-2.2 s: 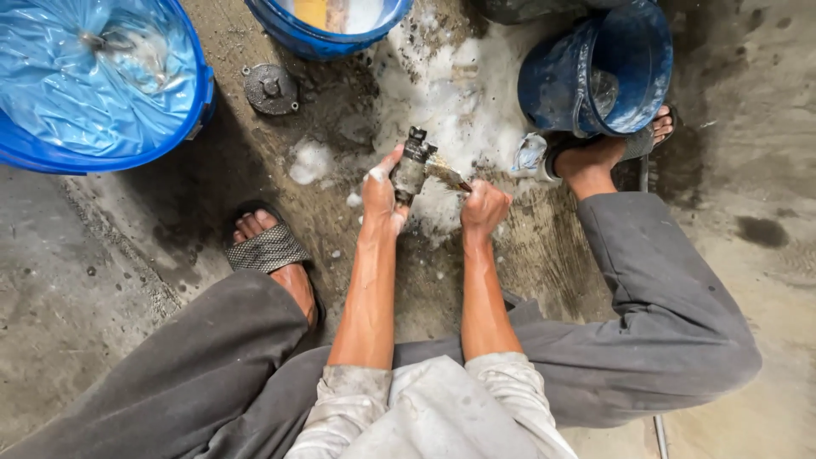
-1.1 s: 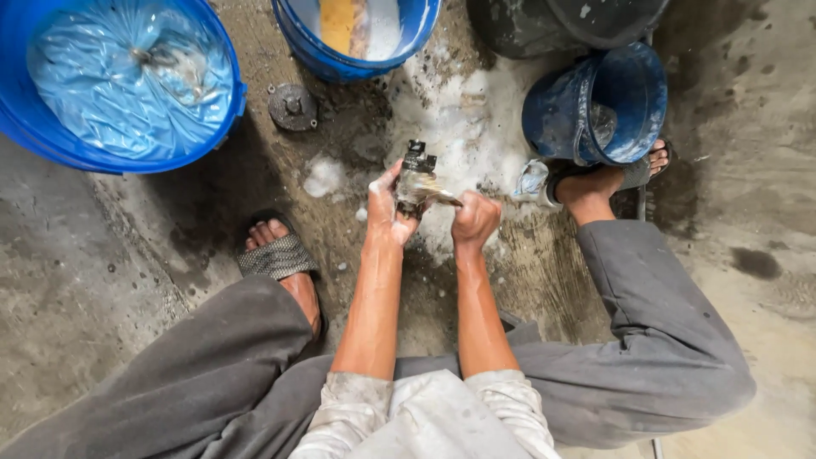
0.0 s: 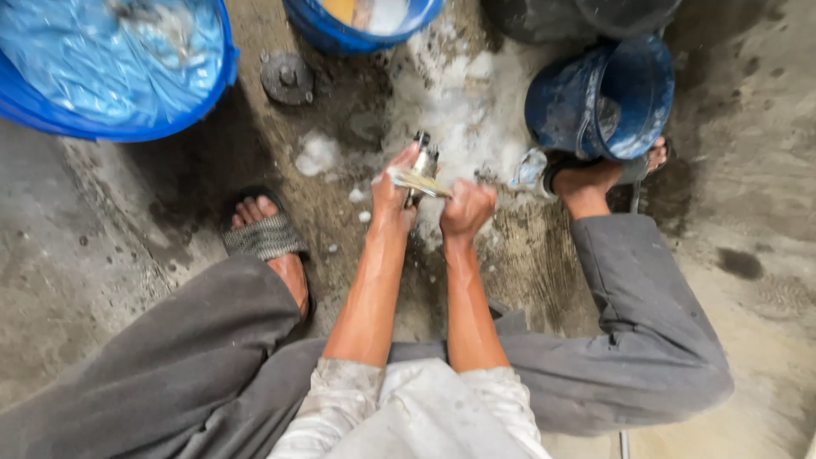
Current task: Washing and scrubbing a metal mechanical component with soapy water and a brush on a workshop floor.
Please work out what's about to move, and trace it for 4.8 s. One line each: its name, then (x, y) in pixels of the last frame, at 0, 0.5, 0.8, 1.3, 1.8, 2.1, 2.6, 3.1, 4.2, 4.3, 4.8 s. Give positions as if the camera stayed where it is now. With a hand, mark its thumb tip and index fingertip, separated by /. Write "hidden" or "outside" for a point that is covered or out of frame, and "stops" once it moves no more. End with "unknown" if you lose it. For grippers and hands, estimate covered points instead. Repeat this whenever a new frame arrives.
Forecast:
cylindrical metal component: (420, 170) (415, 161) (417, 160) (414, 164) (403, 153) (401, 153) (408, 146) (417, 164) (413, 150) (417, 157) (411, 148)
red-handled wire brush: (445, 193) (458, 192) (461, 191) (461, 182) (481, 178) (468, 177) (446, 175) (451, 177) (451, 201) (444, 181) (452, 192)
left hand: (410, 148)/(409, 146) (408, 140)/(401, 141) (408, 139)/(406, 139) (411, 141)/(405, 138) (389, 133)/(403, 122) (385, 129)/(398, 123) (403, 127)/(402, 118) (417, 139)/(413, 130) (402, 131)/(411, 125) (403, 141)/(412, 137) (400, 127)/(405, 124)
right hand: (453, 181)/(447, 198) (465, 186)/(454, 207) (472, 188)/(457, 198) (471, 179)/(467, 189) (500, 162)/(471, 185) (466, 192)/(460, 185) (436, 200)/(452, 168) (442, 197)/(457, 169) (449, 214)/(456, 192) (443, 189)/(449, 164) (454, 206)/(459, 181)

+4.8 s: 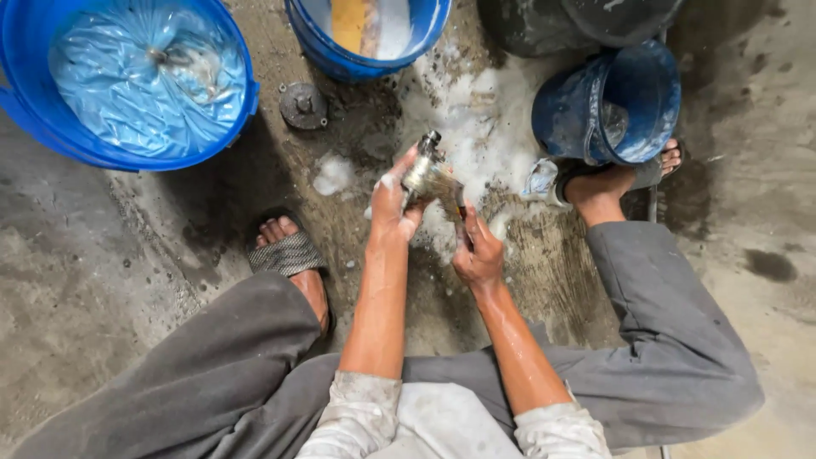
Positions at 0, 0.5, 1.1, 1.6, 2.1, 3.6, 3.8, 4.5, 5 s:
red-handled wire brush: (462, 212) (462, 213) (466, 200) (471, 180) (463, 221) (472, 209) (473, 200) (461, 220) (432, 203)
left hand: (411, 152)/(416, 149) (421, 149)/(425, 142) (425, 152)/(420, 139) (427, 160)/(422, 155) (420, 149)/(416, 147) (422, 158)/(422, 154) (425, 157)/(429, 150) (394, 150)/(410, 138) (365, 151)/(409, 134)
right hand: (464, 225)/(468, 200) (463, 223)/(469, 198) (458, 214)/(469, 185) (465, 201)/(478, 176) (463, 234)/(466, 213) (474, 220)/(468, 198) (479, 217)/(474, 190) (460, 230)/(462, 208) (433, 215)/(436, 192)

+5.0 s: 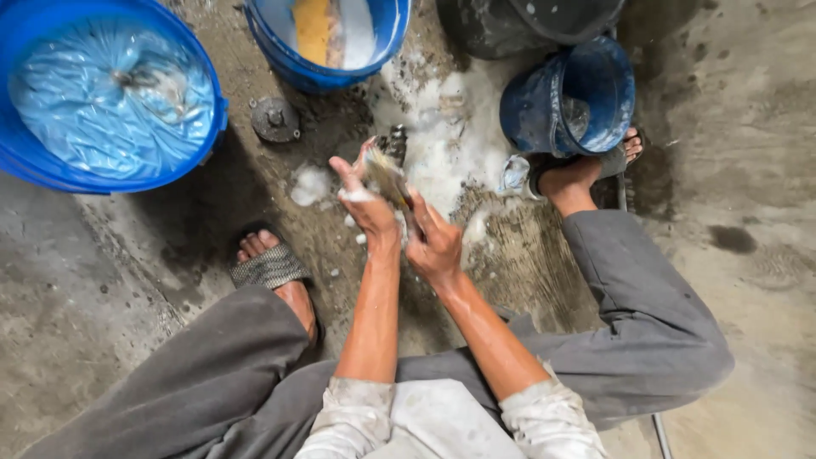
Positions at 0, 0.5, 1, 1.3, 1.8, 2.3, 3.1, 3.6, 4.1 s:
cylindrical metal component: (388, 159) (395, 170) (390, 167) (393, 166) (391, 164) (395, 174) (394, 180) (396, 170) (392, 179)
red-handled wire brush: (407, 201) (416, 185) (430, 205) (429, 201) (437, 207) (434, 175) (439, 195) (428, 214) (431, 164)
left hand: (334, 157)/(377, 137) (351, 164)/(381, 157) (339, 150)/(377, 138) (334, 148)/(384, 137) (341, 162)/(384, 138) (346, 143)/(391, 140) (367, 150)/(394, 152) (379, 148)/(379, 147) (368, 146)/(388, 149)
right hand: (409, 214)/(409, 191) (418, 202)/(422, 177) (430, 217)/(432, 196) (431, 212)/(429, 190) (437, 221)/(437, 197) (431, 195)/(440, 168) (433, 210)/(445, 182) (424, 227)/(431, 203) (429, 188)/(431, 155)

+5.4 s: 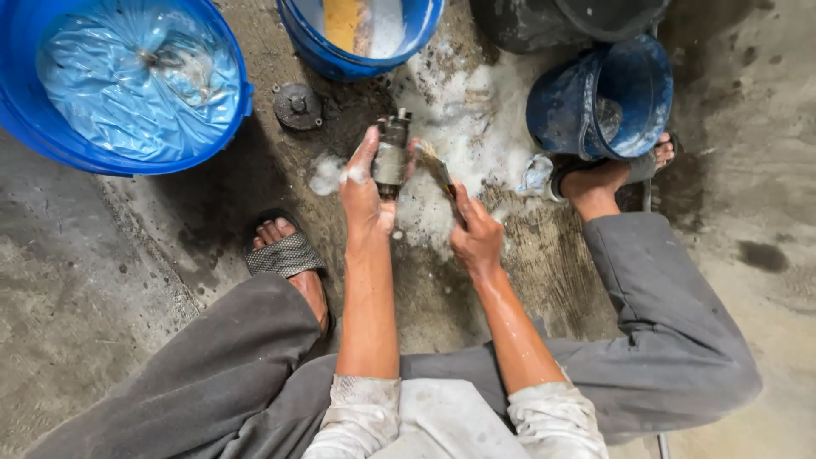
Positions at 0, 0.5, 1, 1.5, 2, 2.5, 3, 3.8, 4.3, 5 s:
cylindrical metal component: (391, 156) (364, 157) (342, 143) (392, 173) (447, 176) (426, 173) (416, 171) (419, 169) (398, 178) (409, 174)
red-handled wire brush: (451, 190) (434, 193) stops
yellow sponge: (345, 24) (345, 24) (363, 12) (397, 119) (490, 195) (486, 200) (472, 201) (435, 187) (463, 218) (431, 211)
left hand: (375, 131)/(381, 129) (339, 140)/(358, 129) (315, 129)/(339, 118) (371, 151)/(386, 150) (424, 162)/(449, 175) (402, 158)/(428, 164) (395, 156)/(405, 152) (391, 162)/(420, 177) (358, 156)/(404, 172) (380, 162)/(411, 184)
right hand: (454, 204)/(453, 184) (432, 70)/(434, 40) (352, 35)/outside (407, 150)/(414, 90) (484, 213)/(491, 172) (483, 220)/(481, 178) (465, 226)/(465, 184) (424, 192)/(427, 168) (449, 228)/(449, 197) (426, 204)/(423, 197)

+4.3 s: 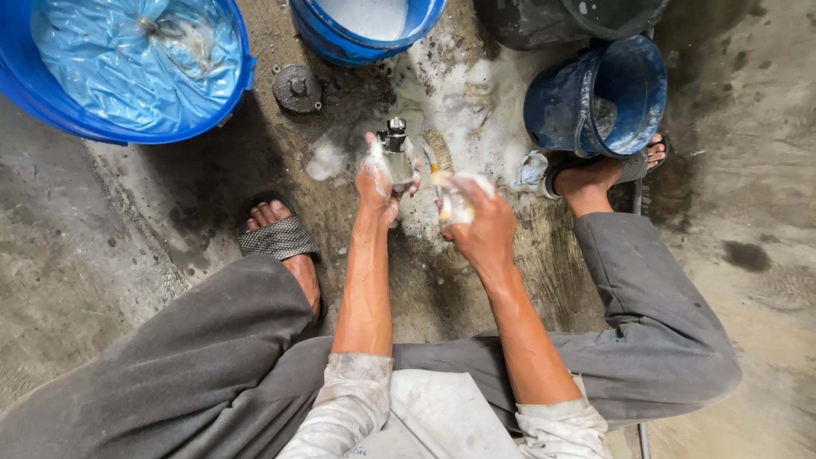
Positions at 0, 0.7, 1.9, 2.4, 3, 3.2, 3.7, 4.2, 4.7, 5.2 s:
cylindrical metal component: (398, 157) (408, 155) (418, 158) (418, 154) (418, 133) (417, 135) (425, 156) (420, 171) (421, 163) (418, 154)
yellow sponge: (460, 200) (428, 193) (439, 191) (436, 176) (498, 207) (497, 208) (462, 191) (443, 177) (443, 176) (431, 182)
left hand: (358, 132)/(404, 151) (379, 141)/(408, 166) (397, 144)/(420, 170) (397, 151)/(419, 167) (448, 152)/(433, 135) (448, 156)/(436, 143) (408, 128)/(441, 146) (409, 139)/(430, 157) (413, 138)/(420, 148) (400, 136)/(408, 139)
right hand: (447, 209)/(448, 178) (424, 185)/(421, 177) (423, 183)/(431, 172) (424, 172)/(430, 165) (489, 193)/(496, 183) (489, 192)/(496, 183) (455, 180)/(460, 172) (437, 168)/(435, 154) (428, 179)/(429, 155) (426, 175)/(423, 158)

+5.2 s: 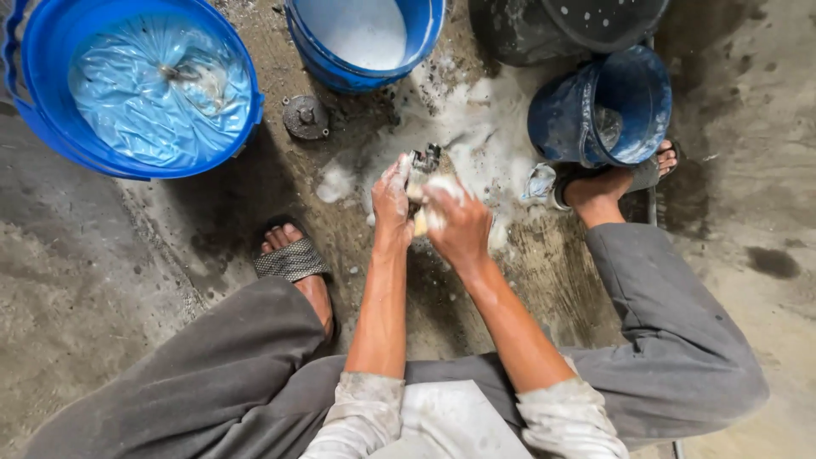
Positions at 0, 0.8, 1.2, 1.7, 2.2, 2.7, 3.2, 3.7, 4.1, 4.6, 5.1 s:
yellow sponge: (433, 204) (453, 199) (449, 220) (481, 237) (479, 214) (427, 207) (440, 195) (442, 194) (434, 197) (441, 218) (441, 214)
left hand: (401, 162)/(410, 164) (427, 171)/(421, 164) (434, 166)/(426, 156) (409, 157)/(431, 162) (408, 156)/(421, 162) (397, 159)/(416, 173) (413, 170)/(428, 180) (397, 171)/(418, 184) (393, 167)/(411, 176) (400, 163)/(415, 169) (411, 171)/(423, 161)
right hand: (429, 197)/(425, 181) (443, 193)/(439, 179) (440, 216)/(438, 200) (520, 210)/(502, 207) (476, 205)/(497, 169) (420, 220)/(422, 191) (437, 207)/(447, 182) (425, 200)/(438, 186) (427, 202)/(429, 190) (427, 218)/(426, 204) (424, 208)/(437, 195)

